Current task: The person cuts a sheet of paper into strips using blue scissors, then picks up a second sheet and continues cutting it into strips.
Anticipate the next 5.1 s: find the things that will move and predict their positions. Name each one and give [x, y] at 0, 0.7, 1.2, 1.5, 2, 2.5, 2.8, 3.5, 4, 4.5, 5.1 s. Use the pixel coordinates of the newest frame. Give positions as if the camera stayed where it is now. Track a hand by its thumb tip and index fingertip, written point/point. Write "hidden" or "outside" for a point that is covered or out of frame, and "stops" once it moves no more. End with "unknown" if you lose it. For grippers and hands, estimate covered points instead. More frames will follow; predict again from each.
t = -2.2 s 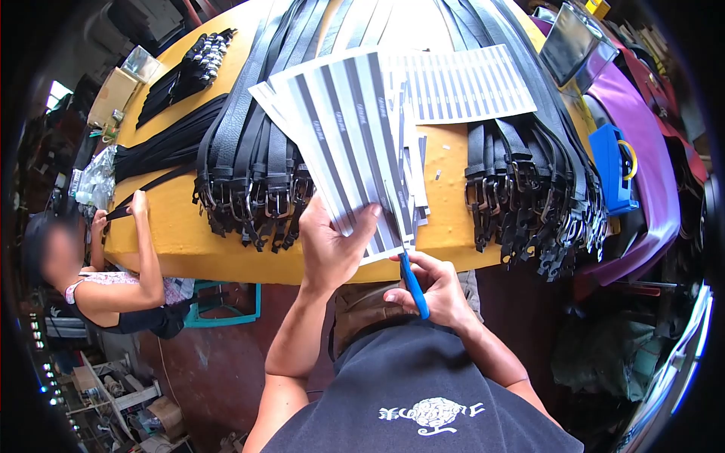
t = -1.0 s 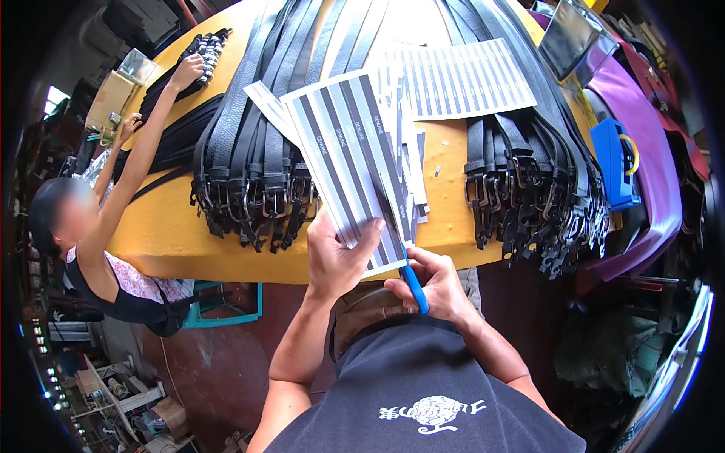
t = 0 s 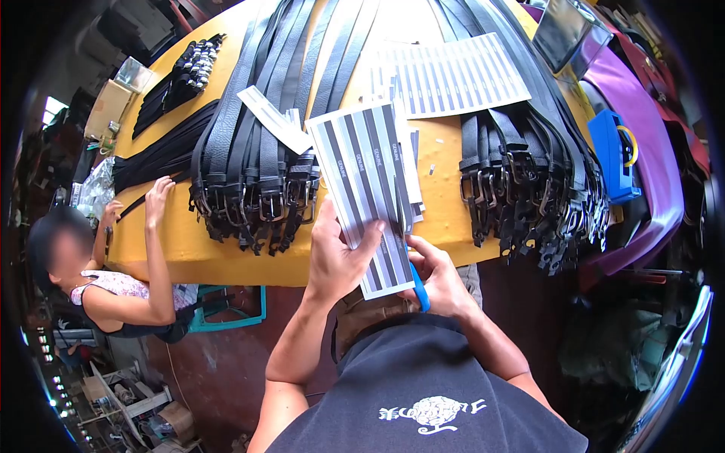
striped paper label sheet: [365, 198] [361, 202] [360, 199] [359, 202] [370, 231] [365, 233] [364, 232] [360, 235] [374, 261] stops
left hand: [379, 222]/[362, 191] [377, 227]/[361, 197] [376, 226]/[359, 198] [374, 226]/[358, 199] [371, 210]/[371, 204] [368, 216]/[370, 209] [366, 216]/[369, 210] [356, 206]/[360, 199] [371, 220]/[375, 213] stops
right hand: [395, 290]/[396, 238] [393, 285]/[389, 242] [393, 282]/[391, 241] [391, 279]/[391, 240] [391, 290]/[387, 245] stops

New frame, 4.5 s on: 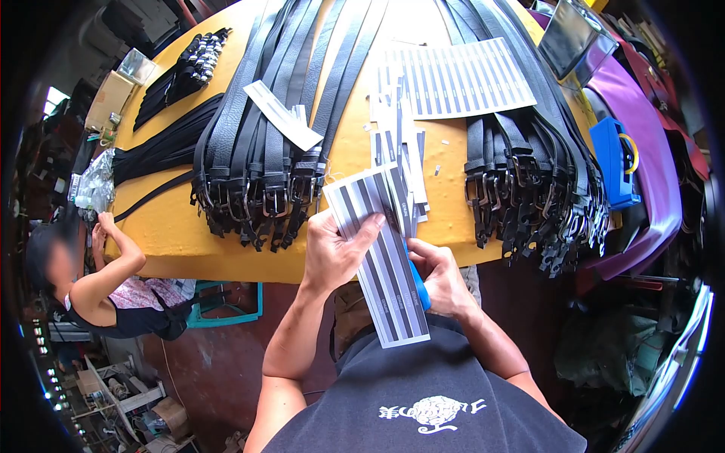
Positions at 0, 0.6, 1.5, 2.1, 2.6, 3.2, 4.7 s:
blue-handled scissors: [406, 249] [406, 247] [406, 247] [402, 227] [397, 191] [404, 207] [401, 239]
striped paper label sheet: [378, 255] [379, 255] [388, 278] [383, 256] [376, 217] [362, 208] [375, 265]
left hand: [378, 217]/[381, 209] [379, 217]/[382, 212] [383, 211]/[387, 208] [377, 191]/[381, 189] [369, 153]/[375, 149] [348, 154]/[350, 151] [371, 202]/[374, 194]
right hand: [391, 284]/[390, 242] [392, 282]/[391, 244] [390, 278]/[391, 236] [389, 259]/[388, 225] [384, 215]/[385, 188] [388, 247]/[392, 214] [387, 277]/[382, 235]

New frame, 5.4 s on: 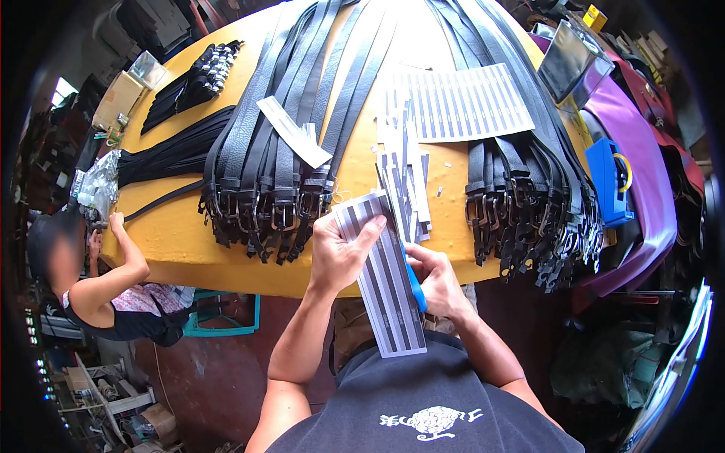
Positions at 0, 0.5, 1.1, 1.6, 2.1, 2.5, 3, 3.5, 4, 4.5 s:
blue-handled scissors: [404, 251] [403, 242] [436, 232] [402, 289] [396, 277] [397, 276] stops
striped paper label sheet: [382, 273] [382, 270] [376, 221] [334, 171] [349, 171] [348, 169] [348, 168] [345, 165] [341, 163] [339, 163]
left hand: [379, 218]/[382, 211] [378, 218]/[380, 209] [388, 250]/[391, 245] [365, 217]/[368, 211] [372, 224]/[376, 215] [372, 224]/[375, 215] [367, 223]/[372, 213] stops
right hand: [392, 286]/[388, 250] [392, 275]/[392, 244] [406, 270]/[413, 236] [391, 337]/[389, 290] [383, 330]/[385, 278] [381, 325]/[384, 277] [381, 322]/[384, 278] stops

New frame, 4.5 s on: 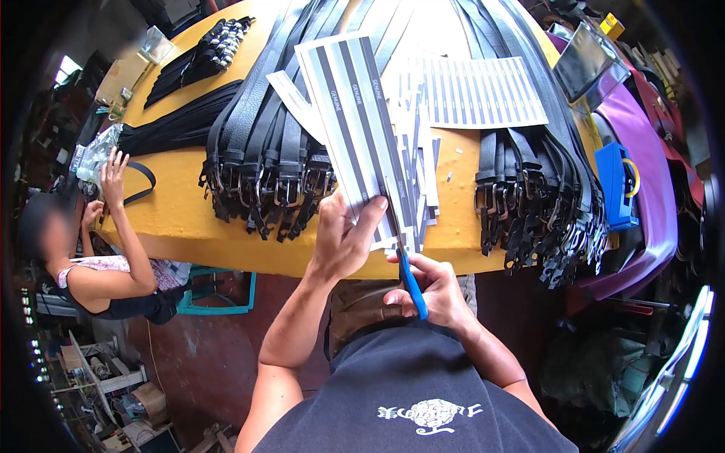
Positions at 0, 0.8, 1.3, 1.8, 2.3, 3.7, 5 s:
striped paper label sheet: [353, 136] [369, 159] [369, 160] [367, 159] [363, 169] [379, 203] [378, 196]
left hand: [379, 197]/[386, 191] [392, 221]/[404, 214] [391, 221]/[402, 214] [393, 221]/[403, 217] [374, 177]/[376, 173] [387, 209]/[396, 199] [386, 204]/[394, 192]

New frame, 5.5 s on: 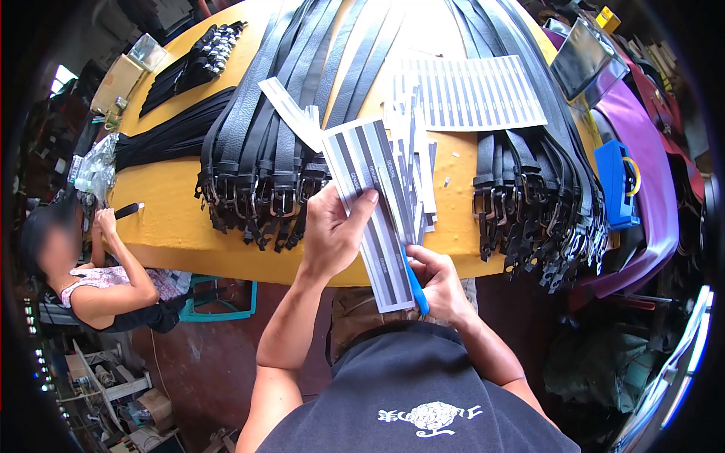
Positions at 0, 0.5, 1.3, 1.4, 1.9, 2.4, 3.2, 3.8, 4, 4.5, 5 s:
blue-handled scissors: [406, 254] [406, 255] [406, 253] [406, 253] [410, 254] [412, 248] [410, 237] [410, 210] [409, 198] [422, 161] [481, 204]
striped paper label sheet: [370, 215] [383, 241] [381, 237] [381, 236] [390, 258] [391, 256] [395, 262] [397, 239] [397, 226] [370, 209] [317, 98]
left hand: [370, 195]/[376, 186] [382, 211]/[391, 207] [380, 215]/[388, 208] [380, 215]/[388, 208] [382, 202]/[390, 197] [386, 200]/[397, 195] [388, 187]/[396, 180] [388, 162]/[397, 157] [388, 153]/[396, 148] [348, 154]/[354, 157] [249, 77]/[224, 73]
right hand: [392, 289]/[392, 250] [392, 290]/[391, 244] [391, 286]/[391, 246] [391, 285]/[391, 245] [393, 286]/[393, 244] [395, 283]/[396, 236] [394, 269]/[394, 232] [395, 236]/[395, 201] [394, 225]/[396, 192] [401, 186]/[407, 166] [454, 233]/[461, 203]

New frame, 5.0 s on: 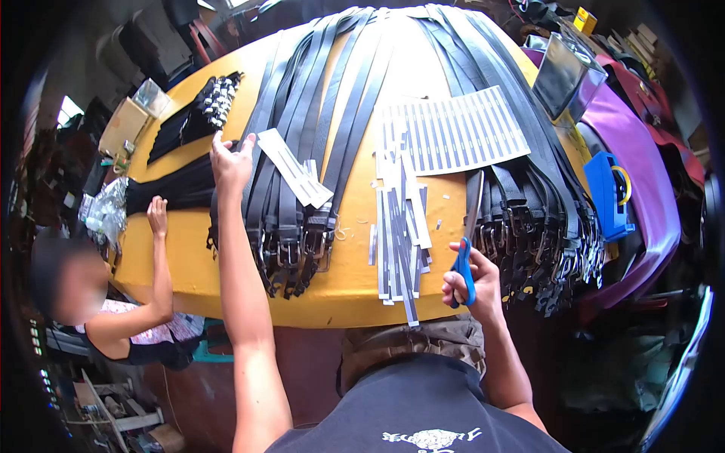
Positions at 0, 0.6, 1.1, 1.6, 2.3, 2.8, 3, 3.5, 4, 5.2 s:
left hand: [249, 139]/[226, 134] outside outside outside/[443, 448] [545, 234]/[550, 213] outside/[465, 451] [455, 451]/[470, 442] [437, 384]/[442, 369] [412, 307]/[417, 283] [405, 270]/[394, 253]

